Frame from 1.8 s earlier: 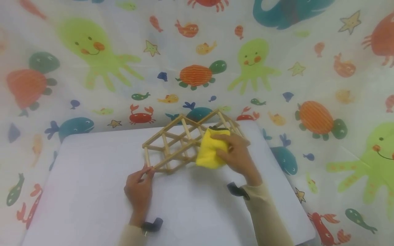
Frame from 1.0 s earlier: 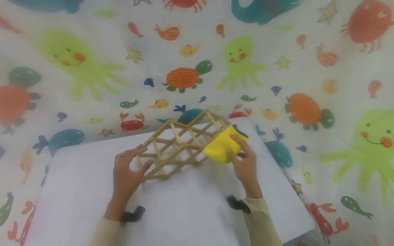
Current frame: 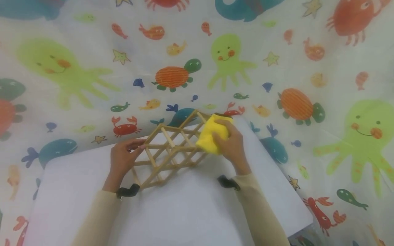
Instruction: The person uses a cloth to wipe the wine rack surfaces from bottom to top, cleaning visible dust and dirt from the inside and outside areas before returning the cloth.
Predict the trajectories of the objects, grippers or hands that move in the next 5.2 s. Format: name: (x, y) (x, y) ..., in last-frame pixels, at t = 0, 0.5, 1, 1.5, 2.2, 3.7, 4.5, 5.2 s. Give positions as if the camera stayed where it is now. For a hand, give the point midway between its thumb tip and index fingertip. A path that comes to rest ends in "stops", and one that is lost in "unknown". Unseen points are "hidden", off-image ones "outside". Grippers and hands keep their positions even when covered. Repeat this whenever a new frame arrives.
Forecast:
wooden lattice wine rack: (175, 148) (174, 153) (172, 155) (176, 157) (180, 158) stops
yellow cloth with dark trim: (214, 134) (211, 128) (208, 122) (205, 118) (206, 118) (204, 173) (201, 172) (209, 163)
left hand: (140, 143) (139, 152) (142, 164) (150, 171) (154, 173) (166, 112) (169, 112) (154, 117)
right hand: (211, 126) (207, 122) (203, 117) (199, 113) (203, 111) (202, 168) (195, 169) (204, 159)

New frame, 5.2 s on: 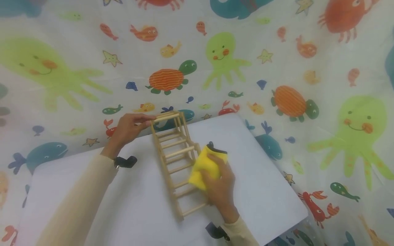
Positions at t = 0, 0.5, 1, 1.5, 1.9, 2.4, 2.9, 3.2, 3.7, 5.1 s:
wooden lattice wine rack: (179, 161) (179, 156) (177, 150) (172, 145) (170, 143) (166, 143) (164, 141) (163, 142) (161, 140) (158, 139)
yellow cloth with dark trim: (207, 167) (213, 156) (214, 140) (210, 128) (206, 121) (199, 115) (194, 113) (199, 114) (202, 122) (216, 148)
left hand: (149, 121) (142, 127) (139, 132) (138, 138) (138, 143) (139, 146) (137, 147) (136, 146) (135, 144) (133, 142)
right hand: (202, 164) (208, 153) (209, 135) (206, 125) (201, 119) (194, 114) (189, 111) (193, 110) (197, 119) (213, 142)

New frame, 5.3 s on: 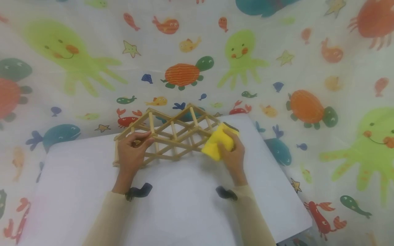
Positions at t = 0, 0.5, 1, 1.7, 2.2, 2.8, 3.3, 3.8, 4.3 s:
yellow cloth with dark trim: (219, 141) (229, 146) (231, 148) (231, 150) (224, 148) (207, 141) (199, 141) (223, 148) (196, 145)
right hand: (219, 137) (227, 140) (230, 142) (232, 145) (224, 144) (206, 140) (197, 140) (222, 145) (195, 145)

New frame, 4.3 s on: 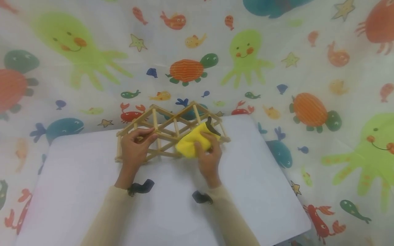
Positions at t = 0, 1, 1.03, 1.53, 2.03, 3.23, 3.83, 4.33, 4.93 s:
yellow cloth with dark trim: (196, 140) (182, 156) (184, 157) (200, 156) (198, 160) (209, 160) (207, 158) (190, 157) (167, 145)
right hand: (194, 140) (181, 149) (182, 150) (199, 151) (199, 152) (209, 152) (207, 152) (188, 153) (164, 144)

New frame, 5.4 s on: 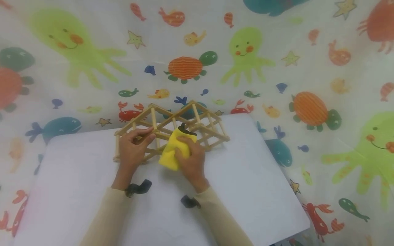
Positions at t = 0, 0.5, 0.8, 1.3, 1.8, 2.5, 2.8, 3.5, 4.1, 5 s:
yellow cloth with dark trim: (177, 148) (169, 144) (179, 147) (172, 141) (165, 143) (190, 151) (184, 148) (189, 151) (196, 155) (210, 159)
left hand: (149, 132) (149, 132) (149, 132) (148, 132) (148, 131) (147, 130) (147, 130) (148, 131) (148, 131) (125, 137)
right hand: (171, 144) (166, 141) (174, 144) (166, 137) (162, 141) (188, 148) (184, 145) (188, 150) (196, 151) (210, 155)

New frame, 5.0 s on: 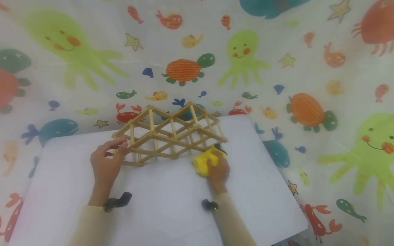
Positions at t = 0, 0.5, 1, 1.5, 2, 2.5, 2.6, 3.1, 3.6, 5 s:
yellow cloth with dark trim: (208, 161) (207, 160) (185, 156) (171, 156) (162, 163) (164, 162) (164, 161) (165, 164) (179, 165) (166, 171)
left hand: (122, 140) (108, 152) (108, 155) stops
right hand: (209, 157) (208, 157) (183, 154) (170, 153) (158, 160) (160, 158) (160, 158) (162, 160) (177, 160) (163, 164)

